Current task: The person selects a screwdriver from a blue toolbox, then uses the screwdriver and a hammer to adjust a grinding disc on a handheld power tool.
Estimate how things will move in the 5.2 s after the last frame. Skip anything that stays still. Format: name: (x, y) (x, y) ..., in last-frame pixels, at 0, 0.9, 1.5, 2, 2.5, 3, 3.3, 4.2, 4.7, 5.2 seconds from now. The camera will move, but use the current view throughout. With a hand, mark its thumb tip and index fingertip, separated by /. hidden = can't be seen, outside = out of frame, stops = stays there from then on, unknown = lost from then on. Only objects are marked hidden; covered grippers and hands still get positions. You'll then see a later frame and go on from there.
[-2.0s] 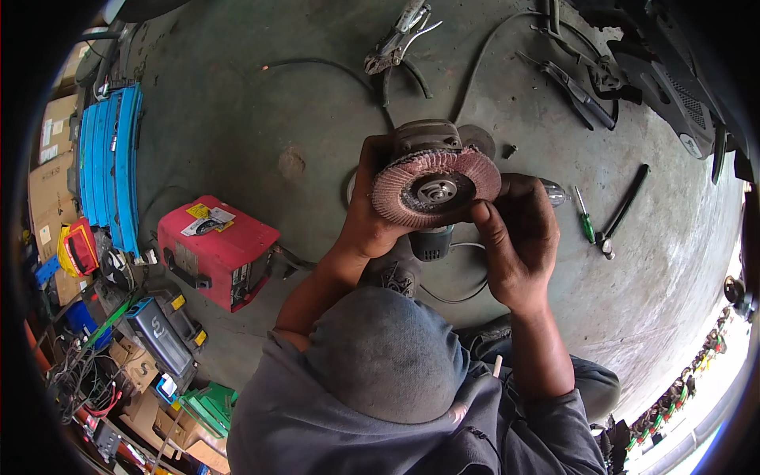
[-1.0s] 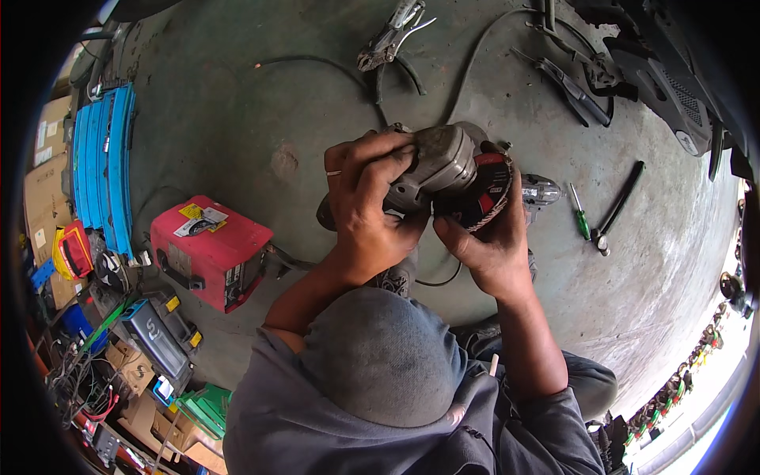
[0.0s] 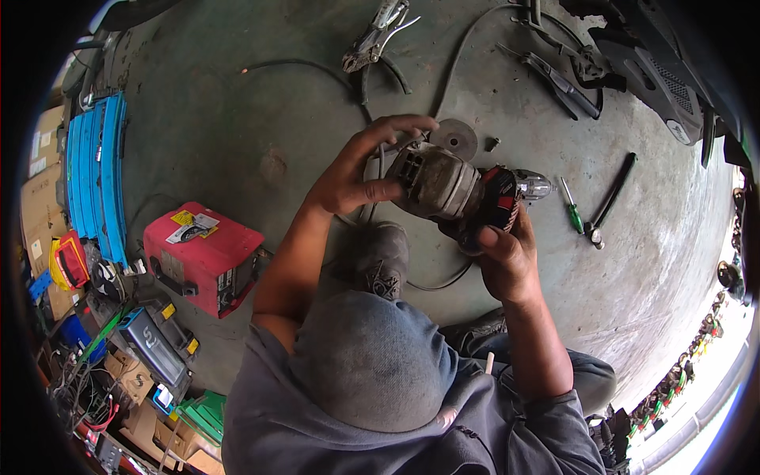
teal angle grinder with flap disc: (445, 190) (465, 238) (459, 245) (446, 219) (421, 232) (413, 206) (422, 226) (418, 220) (430, 226) (431, 229)
left hand: (411, 209)/(435, 135) (431, 192)/(490, 203) (421, 204)/(482, 198) (408, 187)/(464, 178) (399, 190)/(423, 170) (414, 230)/(423, 165) (405, 190)/(404, 158) (408, 187)/(401, 181) (415, 189)/(405, 174) (417, 193)/(399, 171)
right hand: (484, 231)/(477, 183) (543, 167)/(491, 176) (516, 258)/(525, 151) (439, 262)/(501, 153) (428, 213)/(455, 145) (407, 229)/(420, 165) (406, 214)/(427, 158) (449, 244)/(450, 212) (452, 249)/(460, 228) (577, 227)/(584, 219)

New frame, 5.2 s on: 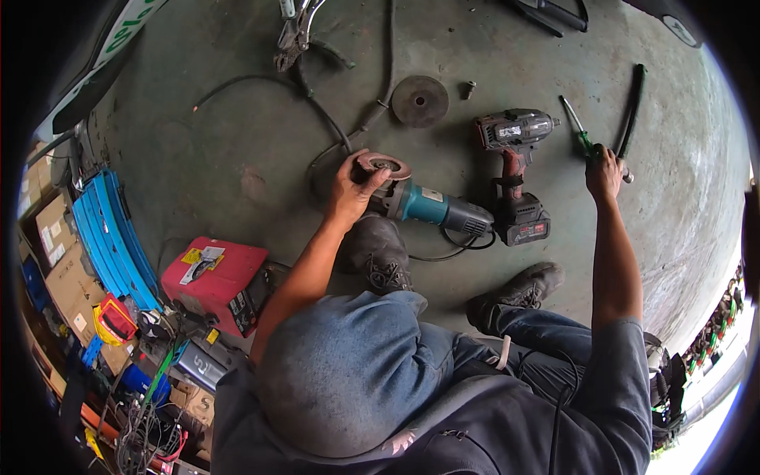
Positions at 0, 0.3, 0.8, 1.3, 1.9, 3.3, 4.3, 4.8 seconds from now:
green-handled screwdriver: (581, 133) (534, 132) (436, 148) (407, 142) (365, 111) (334, 142) (362, 138) (384, 132)
ball-peen hammer with black handle: (631, 119) (631, 119) (631, 119) (631, 119) (631, 119) (631, 119) (602, 129) (352, 23)
left hand: (390, 171)/(372, 150) (384, 181)/(365, 158) (391, 188)/(369, 162) (393, 186)/(372, 161) (392, 188)/(370, 163) (370, 154)/(375, 170) (385, 155)/(385, 166) (397, 150)/(394, 157)
right hand: (593, 158)/(598, 147) (556, 161)/(561, 138) (448, 170)/(468, 124) (415, 169)/(428, 118) (375, 129)/(372, 92) (524, 91)/(535, 81) (585, 134)/(581, 107) (338, 55)/(359, 43)

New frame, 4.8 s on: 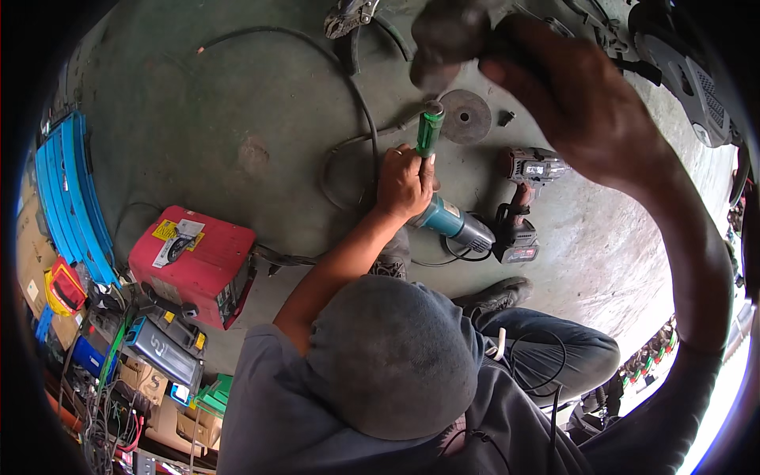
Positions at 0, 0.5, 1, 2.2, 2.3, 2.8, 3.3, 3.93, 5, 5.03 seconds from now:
teal angle grinder with flap disc: (442, 216) (442, 216) (442, 216) (442, 216) (442, 216) (424, 205) (434, 214) (445, 230) (457, 229) (457, 229)
green-handled screwdriver: (427, 138) (417, 144) (415, 142) (395, 116) (369, 118) (360, 150) (396, 153) (403, 163) (422, 175) (419, 174)
ball-peen hammer with black handle: (499, 47) (513, 100) (531, 85) (541, 146) (562, 211) (556, 188) stops
left hand: (433, 158)/(426, 163) (423, 162)/(418, 172) (423, 159)/(418, 174) (407, 123)/(406, 146) (381, 128)/(381, 150) (375, 168)/(374, 182) (424, 177)/(410, 166) (432, 215)/(410, 171) (456, 174)/(444, 173) (458, 175)/(441, 173)
right hand: (496, 86)/(504, 76) (510, 118)/(519, 107) (545, 130)/(547, 117) (544, 163)/(546, 144) (528, 168)/(532, 148) (402, 210)/(446, 182) (409, 221)/(454, 183) (410, 238)/(450, 204) (426, 224)/(462, 195) (426, 223)/(461, 194)

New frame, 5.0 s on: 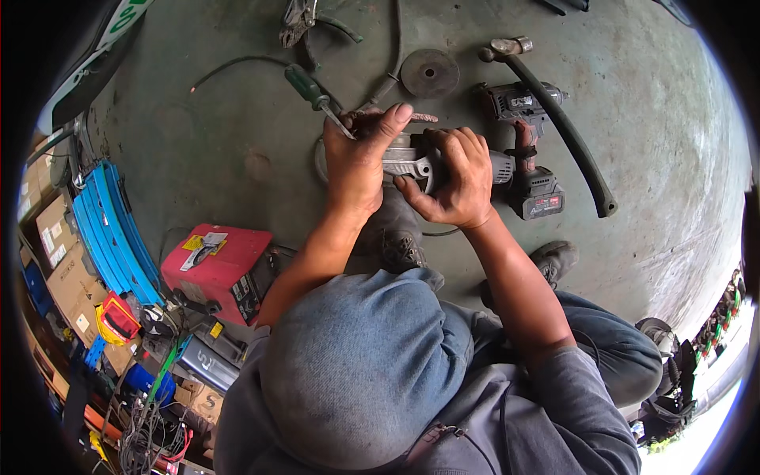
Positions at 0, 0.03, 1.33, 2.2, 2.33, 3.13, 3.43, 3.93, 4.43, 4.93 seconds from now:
teal angle grinder with flap disc: (416, 163) (416, 163) (392, 162) (398, 146) (404, 144) (403, 152) (428, 173) (429, 177) (426, 185) (487, 151)
green-handled screwdriver: (319, 102) (317, 102) (294, 116) (307, 86) (319, 80) (261, 169) stops
left hand: (401, 111)/(397, 117) (404, 112)/(393, 118) (312, 138)/(330, 121) (310, 98)/(318, 88) (332, 102)/(332, 93) (343, 129)/(376, 113) (397, 116)/(412, 116) (389, 101)/(427, 109) (444, 130)/(450, 110) (416, 83)/(459, 98)
right hand: (405, 179)/(431, 138) (403, 178)/(429, 137) (389, 147)/(406, 134) (389, 154)/(408, 139) (393, 155)/(415, 133) (412, 197)/(435, 140) (482, 165)/(469, 149) (468, 151)/(465, 155) (438, 156)/(455, 114) (545, 144)/(534, 74)

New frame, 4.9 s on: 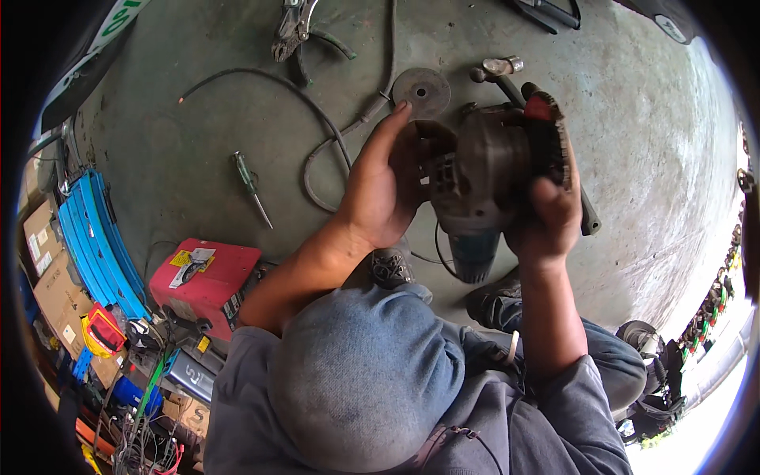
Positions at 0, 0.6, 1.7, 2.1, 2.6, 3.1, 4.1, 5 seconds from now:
teal angle grinder with flap disc: (481, 184) (485, 213) (667, 349) (630, 321) (566, 319) (574, 329) (556, 311) (543, 323)
left hand: (411, 111)/(453, 126) (460, 210)/(484, 159) (695, 306)/(691, 299) (590, 241)/(630, 221) (554, 221)/(570, 213) (625, 265)/(574, 223) (639, 169)/(579, 169) (625, 171)/(576, 188)
right hand: (538, 183)/(527, 104) (623, 164)/(537, 111) unknown

